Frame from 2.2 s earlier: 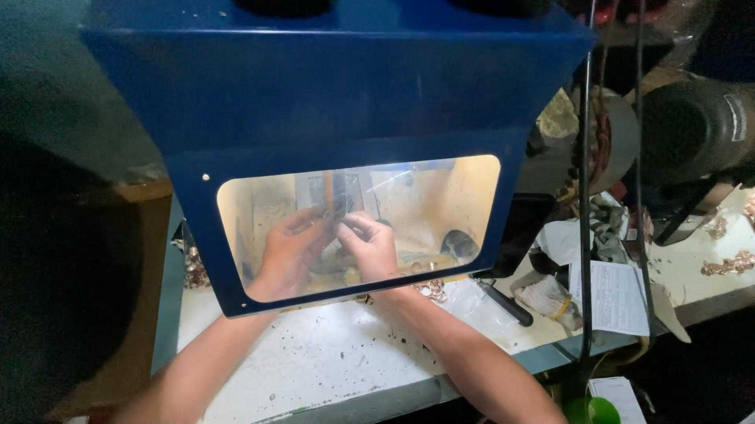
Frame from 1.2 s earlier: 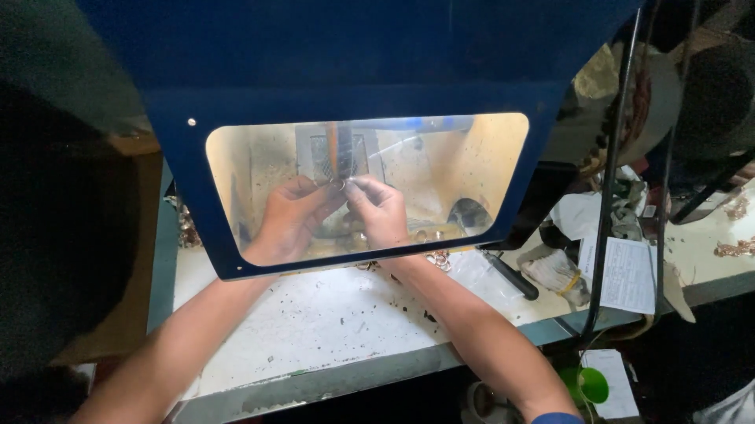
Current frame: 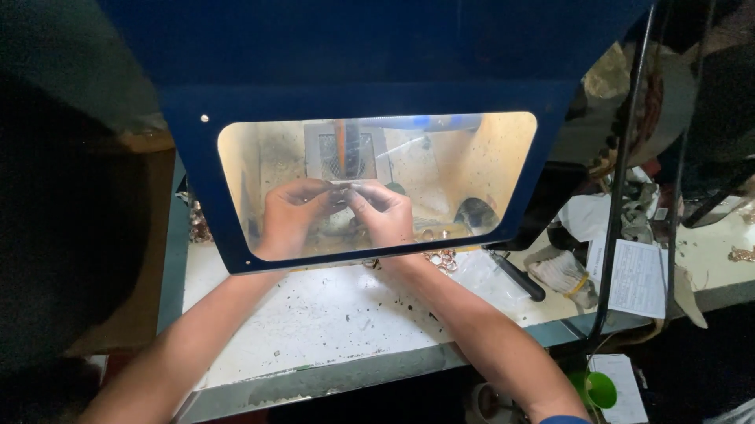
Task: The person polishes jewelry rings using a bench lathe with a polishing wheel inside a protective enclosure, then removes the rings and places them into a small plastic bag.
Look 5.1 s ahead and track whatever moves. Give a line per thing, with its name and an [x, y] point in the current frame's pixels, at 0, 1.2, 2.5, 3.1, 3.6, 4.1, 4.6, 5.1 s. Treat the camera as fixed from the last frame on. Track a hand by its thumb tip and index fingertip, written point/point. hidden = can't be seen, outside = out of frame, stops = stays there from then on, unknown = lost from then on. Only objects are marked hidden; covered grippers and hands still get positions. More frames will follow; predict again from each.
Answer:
right hand: [342, 191]/[342, 183] [352, 185]/[345, 179] [347, 185]/[340, 179] [345, 185]/[337, 180] [353, 181]/[344, 179] [355, 182]/[346, 182] [341, 199]/[337, 188] [346, 200]/[339, 191]

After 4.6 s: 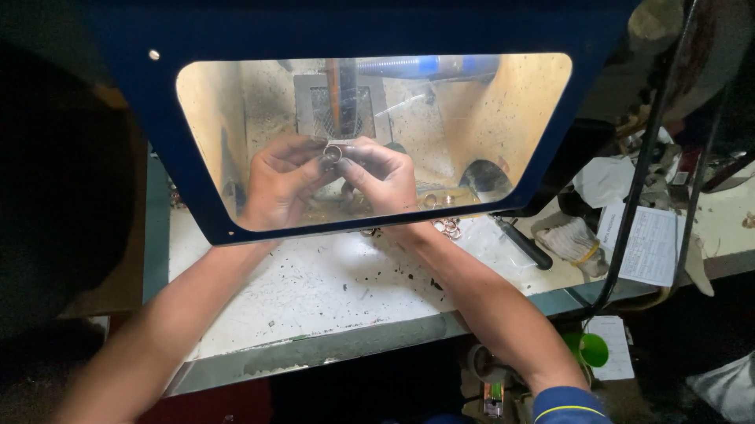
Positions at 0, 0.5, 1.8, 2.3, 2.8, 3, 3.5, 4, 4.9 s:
rose-gold ring: [333, 153] [336, 157] [343, 143] [343, 145] [344, 139] [341, 142] [344, 139] [359, 174] [397, 268]
left hand: [330, 155]/[319, 143] [334, 163]/[324, 157] [338, 134]/[318, 125] [341, 141]/[320, 145] [338, 138]/[319, 143] [336, 136]/[320, 142] [340, 140]/[326, 144] [332, 152]/[325, 146] [332, 162]/[332, 155]
right hand: [336, 160]/[331, 147] [342, 161]/[334, 150] [343, 153]/[346, 141] [343, 153]/[344, 143] [346, 141]/[345, 143] [335, 153]/[339, 142] [344, 143]/[346, 144] [362, 188]/[363, 185] [499, 274]/[506, 269]

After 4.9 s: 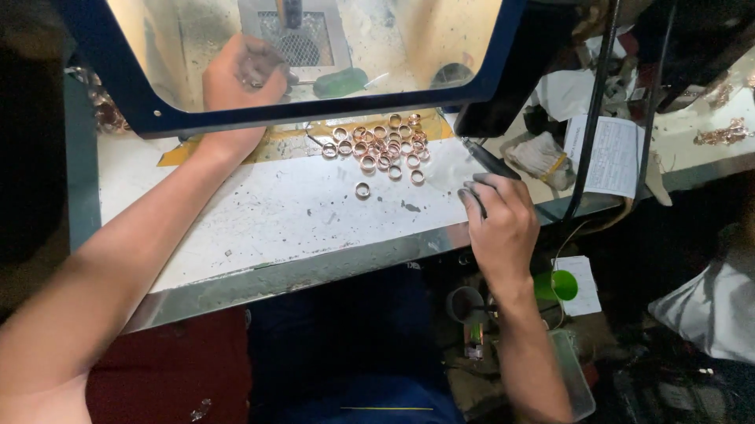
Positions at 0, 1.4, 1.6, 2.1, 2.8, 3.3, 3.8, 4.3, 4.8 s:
rose-gold ring: [362, 190] [362, 190] [362, 190] [362, 190] [362, 190] [362, 190] [345, 197] [330, 212] [330, 212]
small clear plastic bag: [454, 174] [351, 247] [349, 243] [351, 230] [333, 227] [313, 160] [335, 167] [280, 164] [277, 152]
handful of rose-gold rings: [385, 146] [385, 146] [385, 146] [385, 146] [385, 146] [385, 146] [371, 177] [353, 186] [355, 187]
left hand: [279, 69]/[278, 59] [349, 249]/[350, 208] [358, 243]/[342, 204] [349, 203]/[334, 193] [322, 195]/[328, 203] [289, 162]/[315, 134] [351, 176]/[351, 152] [312, 176]/[293, 147] [309, 145]/[290, 134]
right hand: [468, 191]/[474, 184] [373, 255]/[371, 240] [362, 272]/[360, 256] [356, 240]/[348, 215] [348, 234]/[347, 206] [377, 199]/[389, 118] [354, 209]/[342, 141] [338, 195]/[330, 165] [339, 187]/[343, 179]

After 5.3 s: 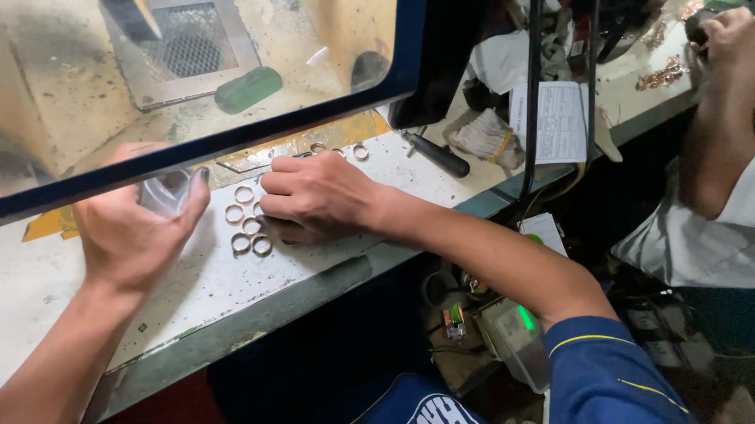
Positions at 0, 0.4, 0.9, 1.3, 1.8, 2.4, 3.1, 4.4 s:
small clear plastic bag: [166, 193] [169, 193] [199, 203] [212, 233] hidden hidden [164, 228] [114, 201]
handful of rose-gold rings: [273, 205] [269, 194] [263, 176] [269, 221] [207, 211] [176, 205] [152, 230] [101, 208]
left hand: [201, 171]/[176, 156] [204, 175]/[182, 163] [235, 199]/[207, 168] [242, 229]/[228, 211] [242, 219]/[237, 212] [237, 228]/[219, 199] [222, 225]/[188, 186] [161, 172]/[128, 152]
right hand: [258, 218]/[288, 208] [265, 193]/[292, 201] [224, 163]/[264, 201] [232, 176]/[250, 228] [160, 165]/[191, 213] [137, 172]/[165, 160] [153, 171]/[197, 152] [351, 150]/[347, 140]

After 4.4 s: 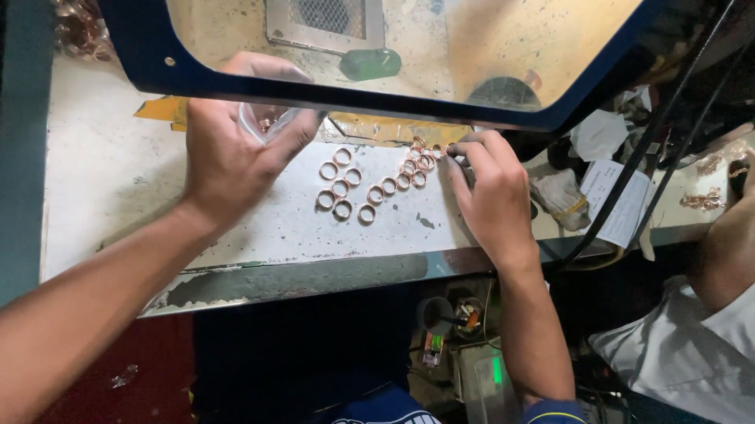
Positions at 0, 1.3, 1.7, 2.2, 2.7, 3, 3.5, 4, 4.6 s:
small clear plastic bag: [268, 120] [299, 129] [319, 160] [311, 168] [313, 171] [306, 172] [302, 140] stops
handful of rose-gold rings: [268, 122] [295, 132] hidden hidden hidden hidden [298, 144] stops
small stack of rose-gold rings: [449, 153] [432, 164] [412, 144] [324, 151] hidden hidden hidden hidden hidden
left hand: [321, 112]/[300, 82] [337, 133]/[322, 122] [359, 170]/[347, 126] [357, 176]/[351, 133] [360, 185]/[350, 138] [362, 177]/[354, 138] [346, 139]/[334, 121] [338, 136]/[325, 116] [343, 142]/[331, 126]
right hand: [452, 159]/[454, 149] [441, 179]/[442, 168] [400, 147]/[404, 140] [346, 165]/[322, 154] [336, 168]/[332, 180] [326, 159]/[317, 181] [415, 184]/[415, 165] [427, 177]/[431, 170] [427, 150]/[429, 141]

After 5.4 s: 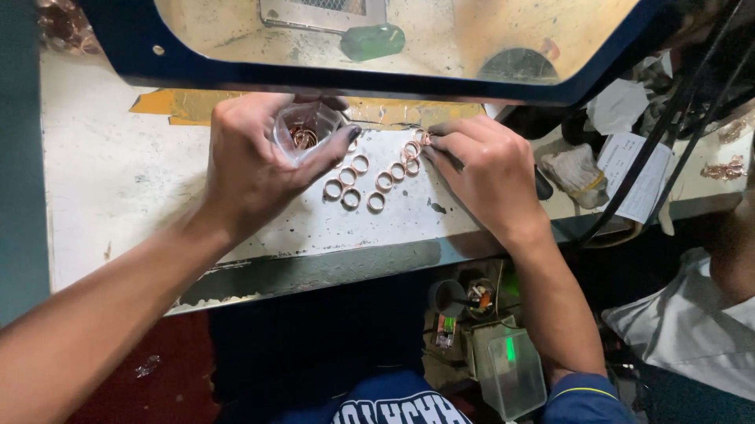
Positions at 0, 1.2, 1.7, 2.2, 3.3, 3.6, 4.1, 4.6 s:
small clear plastic bag: [307, 131] [306, 131] [310, 131] [316, 127] [337, 158] [333, 174] [318, 123] [288, 106]
handful of rose-gold rings: [303, 137] [303, 135] [306, 137] hidden hidden hidden [320, 127] [288, 108]
small stack of rose-gold rings: [422, 139] [415, 135] [401, 150] [404, 153] [292, 173] hidden hidden hidden
left hand: [351, 129]/[335, 111] [355, 134]/[341, 107] [355, 132]/[342, 104] [358, 133]/[344, 103] [379, 168]/[361, 131] [355, 150]/[356, 136] [359, 125]/[339, 99] [330, 99]/[286, 142]
right hand: [425, 148]/[435, 145] [421, 147]/[427, 135] [414, 164]/[417, 144] [415, 165]/[424, 155] [332, 176]/[334, 175] [341, 165]/[323, 166] [382, 144]/[386, 142] [402, 180]/[402, 172]

